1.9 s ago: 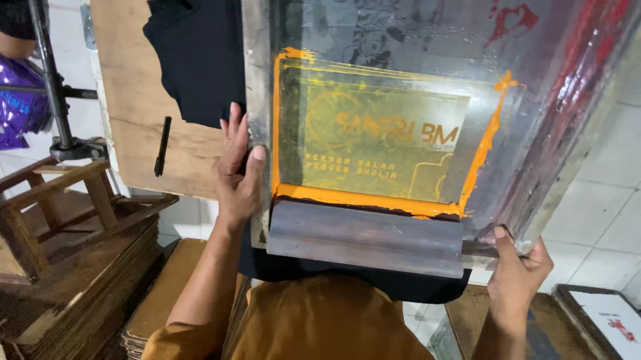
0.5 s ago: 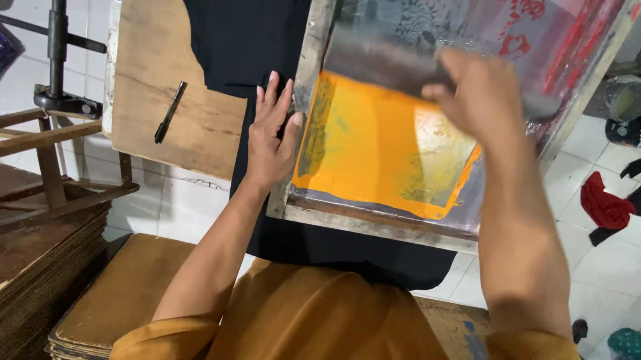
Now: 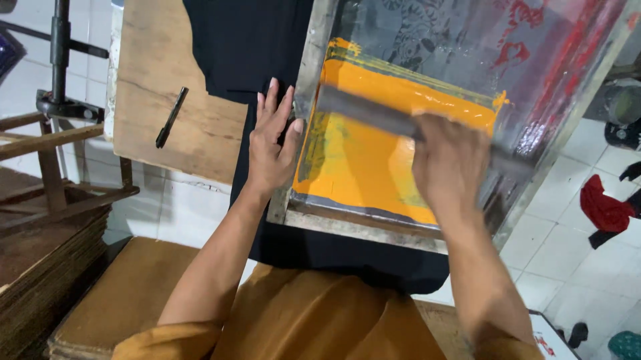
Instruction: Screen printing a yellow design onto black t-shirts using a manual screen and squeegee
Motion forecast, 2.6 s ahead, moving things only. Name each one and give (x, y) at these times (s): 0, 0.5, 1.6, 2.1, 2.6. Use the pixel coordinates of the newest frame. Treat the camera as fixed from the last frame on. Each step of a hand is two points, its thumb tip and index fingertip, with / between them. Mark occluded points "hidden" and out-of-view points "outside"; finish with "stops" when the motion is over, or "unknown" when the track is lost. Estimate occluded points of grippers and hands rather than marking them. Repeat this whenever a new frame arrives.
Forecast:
screen printing frame: (426, 90) (425, 91) (430, 92) (443, 89) (567, 261)
gray metal squeegee: (423, 130) (400, 197) (376, 229) (377, 234) (399, 341)
left hand: (297, 119)/(289, 86) (299, 120)/(292, 89) (298, 125)/(293, 94) (297, 131)/(294, 100) (432, 274)/(443, 238)
right hand: (417, 144)/(412, 119) (394, 211)/(383, 189) (515, 197)/(546, 195) (536, 195)/(516, 226) (557, 312)/(548, 318)

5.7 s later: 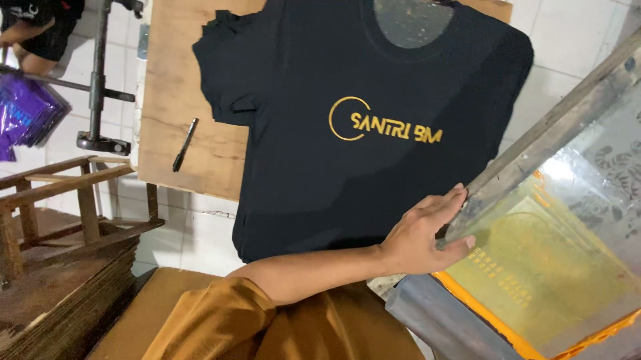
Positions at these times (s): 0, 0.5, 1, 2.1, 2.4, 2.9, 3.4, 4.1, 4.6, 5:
screen printing frame: (591, 230) outside (595, 224) (405, 73) (405, 74) (404, 75) (408, 73) (405, 73) stops
gray metal squeegee: (446, 325) (454, 359) (436, 324) (368, 201) (369, 200) (368, 199) (371, 195) (372, 194) (369, 198) (366, 197)
left hand: (470, 244)/(465, 191) (480, 274)/(488, 222) (438, 219)/(439, 175) (295, 113)/(284, 84) (295, 110)/(284, 83) (292, 110)/(285, 84) (293, 109)/(287, 84) (294, 108)/(287, 84) (293, 110)/(284, 85) (292, 108)/(282, 84)

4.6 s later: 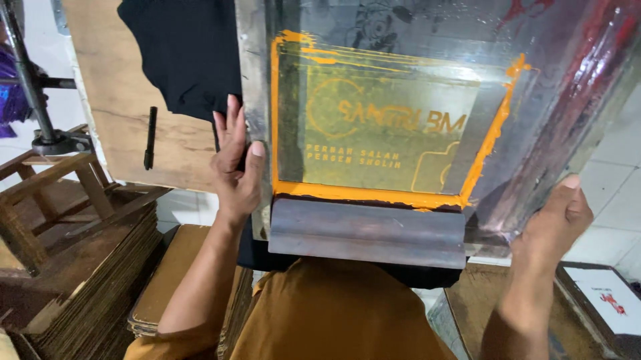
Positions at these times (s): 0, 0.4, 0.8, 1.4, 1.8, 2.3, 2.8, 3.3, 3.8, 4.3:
screen printing frame: (413, 68) (408, 69) (407, 69) (396, 85) (396, 103) (387, 92) (389, 92) (388, 90) (393, 88) (401, 89)
gray metal squeegee: (368, 232) (364, 233) (363, 235) (351, 241) (380, 210) (395, 143) (385, 161) (374, 214) (389, 158) (356, 247)
left hand: (259, 146)/(243, 109) (256, 146)/(239, 109) (255, 149)/(238, 112) (254, 151)/(233, 117) (247, 158)/(235, 119) (249, 151)/(234, 116) (248, 149)/(227, 116) (251, 146)/(230, 114) (250, 148)/(230, 116) (251, 150)/(233, 119)
right hand: (575, 177)/(562, 210) (573, 179)/(566, 216) (572, 182)/(551, 193) (391, 261)/(419, 219) (372, 223)/(368, 197) (386, 153)/(395, 134) (388, 163)/(373, 142) (373, 218)/(359, 198) (382, 161)/(368, 148) (382, 257)/(417, 232)

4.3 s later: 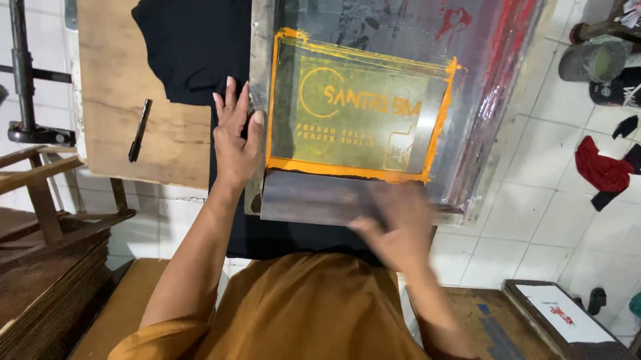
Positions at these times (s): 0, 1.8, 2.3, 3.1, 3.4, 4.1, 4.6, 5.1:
screen printing frame: (379, 62) outside outside (496, 151) (400, 68) stops
gray metal squeegee: (346, 200) outside outside (402, 284) (367, 206) (370, 198) (370, 194) (371, 192)
left hand: (258, 113)/(246, 84) (473, 334)/(485, 286) (480, 325)/(490, 276) (344, 186)/(338, 153) (286, 128)/(271, 96) (292, 120)/(274, 89) stops

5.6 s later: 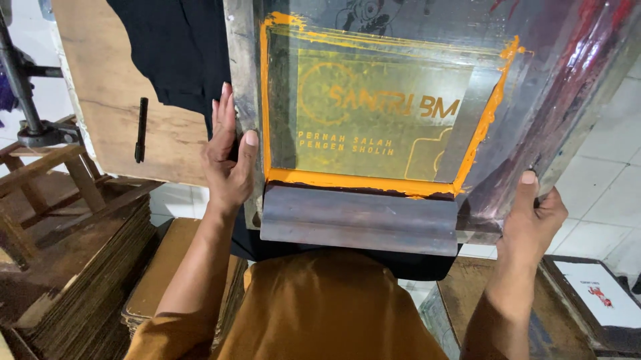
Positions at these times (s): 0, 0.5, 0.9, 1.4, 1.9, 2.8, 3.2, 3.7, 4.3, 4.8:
screen printing frame: (403, 52) (399, 51) (399, 54) (406, 50) (397, 50) (374, 71) (372, 61) (371, 63) (374, 59) (385, 60)
gray metal squeegee: (359, 220) (360, 220) (364, 218) (366, 218) (351, 220) (369, 222) (390, 73) (378, 137) (379, 177) (368, 198)
left hand: (253, 135)/(230, 96) (253, 132)/(233, 93) (254, 130)/(234, 93) (253, 134)/(230, 92) (247, 136)/(224, 96) (239, 140)/(222, 102) (237, 135)/(216, 99) (239, 133)/(218, 99) (242, 132)/(219, 98) (238, 137)/(221, 101)
right hand: (532, 174)/(524, 193) (536, 183)/(518, 196) (538, 181)/(520, 199) (541, 172)/(538, 206) (534, 177)/(536, 209) (375, 230)/(362, 204) (393, 94)/(400, 66) (385, 156)/(367, 126) (379, 190)/(367, 166) (371, 194)/(354, 180)

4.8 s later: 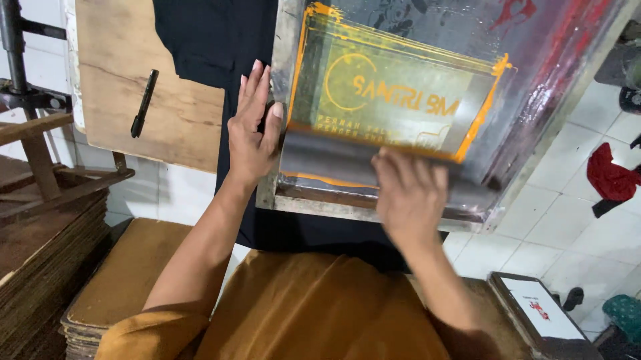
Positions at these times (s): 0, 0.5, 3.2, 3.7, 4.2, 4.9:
screen printing frame: (419, 52) (420, 54) outside (458, 63) (406, 30) (405, 28)
gray metal squeegee: (389, 172) (367, 206) outside (355, 240) (352, 190) (349, 192)
left hand: (275, 106)/(266, 70) (277, 108)/(267, 72) (378, 357)/(389, 311) (272, 113)/(267, 77) (238, 81)/(234, 39) (247, 75)/(233, 29)
right hand: (389, 171)/(375, 158) (498, 182)/(507, 179) unknown

